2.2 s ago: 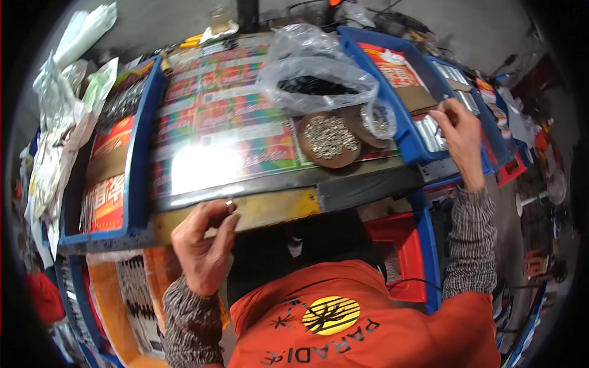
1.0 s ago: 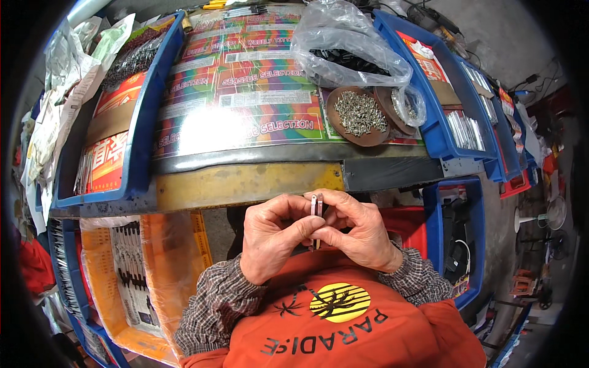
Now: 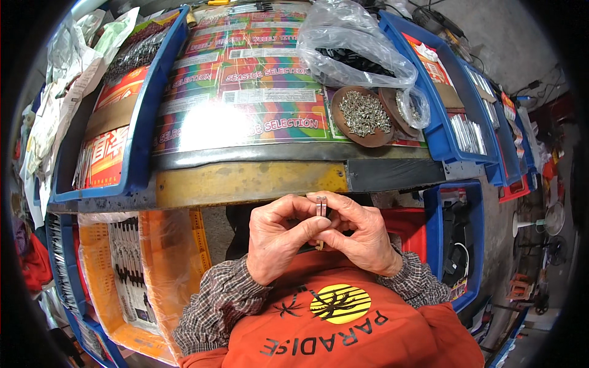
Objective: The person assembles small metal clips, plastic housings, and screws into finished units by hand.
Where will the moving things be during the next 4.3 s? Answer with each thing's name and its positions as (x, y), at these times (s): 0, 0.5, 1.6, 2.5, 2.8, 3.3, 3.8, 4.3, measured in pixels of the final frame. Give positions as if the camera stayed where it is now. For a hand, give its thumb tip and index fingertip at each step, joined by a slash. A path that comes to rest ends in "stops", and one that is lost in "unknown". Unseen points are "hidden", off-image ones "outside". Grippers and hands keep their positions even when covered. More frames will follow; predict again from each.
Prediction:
silver metal strip: (318, 208) (318, 205) (313, 119) (322, 185) (313, 198) (316, 209) stops
silver metal strip: (324, 208) (323, 205) (319, 120) (326, 186) (316, 200) (319, 210) stops
left hand: (321, 220)/(321, 212) (318, 217)/(320, 211) (315, 136)/(319, 130) (316, 196)/(316, 183) (301, 207)/(304, 197) (304, 215)/(306, 204) stops
right hand: (317, 234)/(311, 193) (316, 231)/(309, 191) (311, 156)/(305, 105) (332, 188)/(334, 169) (390, 340)/(390, 326) (379, 365)/outside outside (372, 364)/(362, 356)

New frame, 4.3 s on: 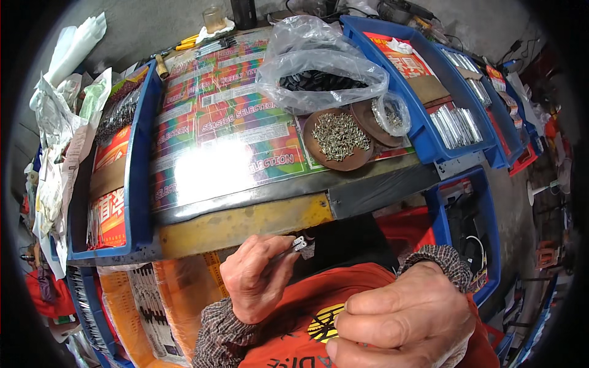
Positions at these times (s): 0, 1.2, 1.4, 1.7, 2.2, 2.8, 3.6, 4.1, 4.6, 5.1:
silver metal strip: (297, 245) (287, 242) (285, 240) (283, 237) (280, 236) (282, 237) (305, 254) (311, 261) (309, 273) hidden
silver metal strip: (300, 247) (290, 244) (288, 242) (285, 239) (282, 238) (284, 239) (307, 256) (314, 262) hidden hidden
black plastic housing: hidden hidden hidden hidden hidden hidden (323, 237) (322, 248) (317, 268) (322, 273)
clear bag of black plastic parts: (319, 72) (307, 72) (314, 76) stops
left hand: (290, 253)/(288, 242) (280, 253)/(276, 242) (278, 249)/(274, 239) (278, 246)/(273, 238) (273, 245)/(269, 237) (273, 247)/(270, 238) (294, 264)/(293, 251) (304, 268)/(303, 259) (308, 277)/(307, 266) (313, 282)/(311, 274)
right hand: outside (318, 106)/(319, 90) (293, 143)/(300, 128) (302, 145)/(297, 122) (301, 109)/(299, 100) (311, 93)/(307, 85) (324, 243)/(318, 228) (323, 250)/(316, 240) (318, 267)/(313, 262) (326, 277)/(317, 266)

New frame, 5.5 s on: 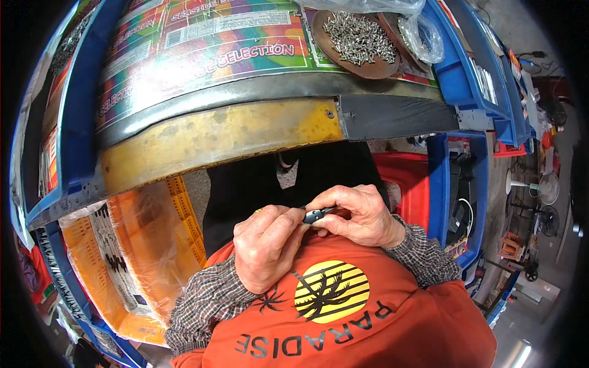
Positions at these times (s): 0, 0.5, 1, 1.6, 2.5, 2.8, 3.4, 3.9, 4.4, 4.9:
black plastic housing: (316, 215) (316, 217) (317, 219) (315, 214) (315, 183) (299, 173) (298, 177) (304, 183) (309, 199) (311, 196)
small silver screw: hidden hidden hidden hidden hidden hidden hidden (341, 138) (328, 165) (315, 192)
left hand: (301, 226)/(302, 214) (300, 226)/(302, 215) (300, 226)/(302, 216) (299, 223)/(302, 210) (293, 193)/(299, 180) (281, 183)/(284, 170) (282, 184)/(282, 174) (287, 196)/(284, 184) (296, 204)/(300, 190) (299, 207)/(300, 194)
right hand: (317, 221)/(308, 208) (316, 221)/(310, 211) (317, 224)/(312, 214) (314, 218)/(309, 208) (354, 154)/(356, 131) (364, 90)/(366, 65) (363, 86)/(365, 72) (346, 135)/(354, 127) (317, 197)/(321, 182) (321, 194)/(328, 183)

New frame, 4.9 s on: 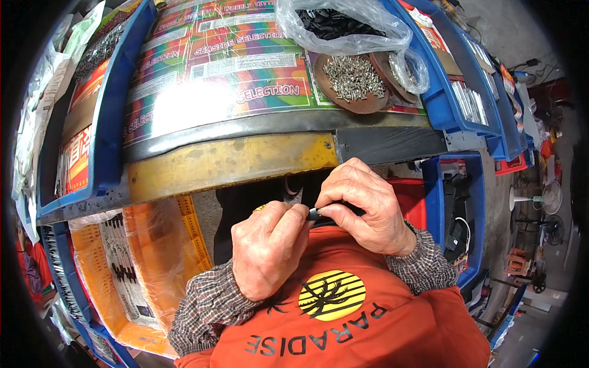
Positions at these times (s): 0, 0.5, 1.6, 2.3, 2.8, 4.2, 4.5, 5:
black plastic housing: (313, 214) (313, 214) (310, 187) (307, 194) (311, 200) (307, 204) stops
small silver screw: hidden hidden hidden (350, 112) (319, 196) hidden hidden hidden
left hand: (302, 224)/(303, 211) (300, 223)/(302, 211) (291, 200)/(296, 186) (292, 203)/(293, 193) (297, 212)/(295, 201) stops
right hand: (321, 212)/(326, 202) (326, 209)/(325, 198) (355, 122)/(356, 101) (357, 114)/(361, 110) (325, 198)/(329, 188) (322, 217)/(316, 196) stops

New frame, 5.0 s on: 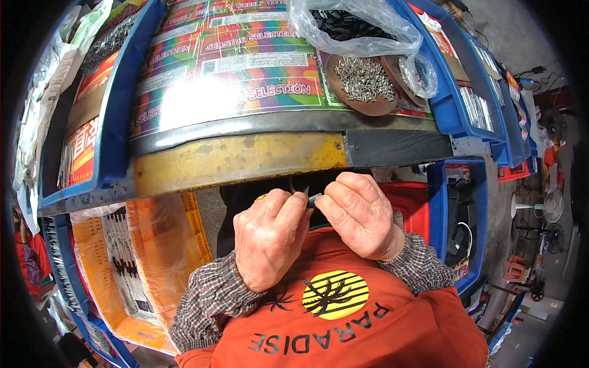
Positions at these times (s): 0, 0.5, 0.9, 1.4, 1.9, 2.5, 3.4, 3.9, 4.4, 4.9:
black plastic housing: (312, 201) (311, 201) (309, 199) (307, 194) (318, 196) (317, 202) (313, 167) (245, 21) outside outside
left hand: (303, 214)/(303, 199) (303, 213)/(304, 200) (300, 207)/(301, 196) (299, 201)/(300, 190) (302, 207)/(304, 195) (302, 209)/(305, 199) (291, 182)/(291, 171) (225, 43)/(220, 33) (214, 6)/(216, 1) outside
right hand: (328, 215)/(324, 194) (325, 214)/(321, 194) (327, 213)/(319, 196) (320, 205)/(313, 189) (324, 197)/(313, 182) (324, 200)/(313, 190) (333, 180)/(333, 153) (338, 161)/(336, 149) (336, 188)/(337, 168) (339, 209)/(335, 188)

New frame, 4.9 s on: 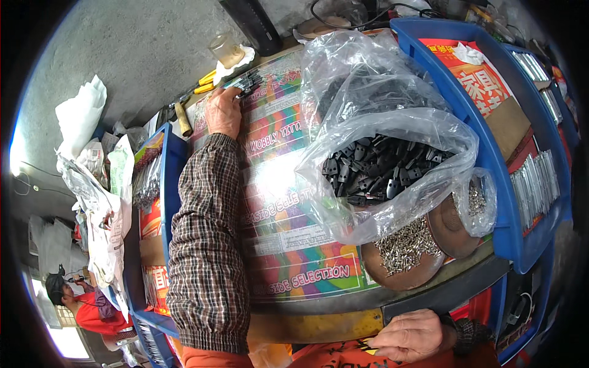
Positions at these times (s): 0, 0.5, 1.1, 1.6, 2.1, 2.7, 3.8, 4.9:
silver metal strip: hidden hidden hidden hidden hidden hidden (256, 316) (353, 342)
silver metal strip: hidden hidden hidden hidden hidden hidden (532, 178) (363, 343)
left hand: (235, 100)/(238, 90) (230, 98)/(234, 93) (148, 234)/(148, 234) (162, 271)/(158, 271) (153, 266)/(148, 267) (142, 259)/(140, 260) (258, 329)/(258, 325) (352, 351)/(355, 342)
right hand: (374, 353)/(371, 342) (378, 348)/(375, 338) (388, 319)/(389, 314) (392, 307)/(389, 303) (400, 315)/(399, 312) (519, 170)/(518, 161) (533, 178)/(535, 173) (352, 357)/(345, 333)

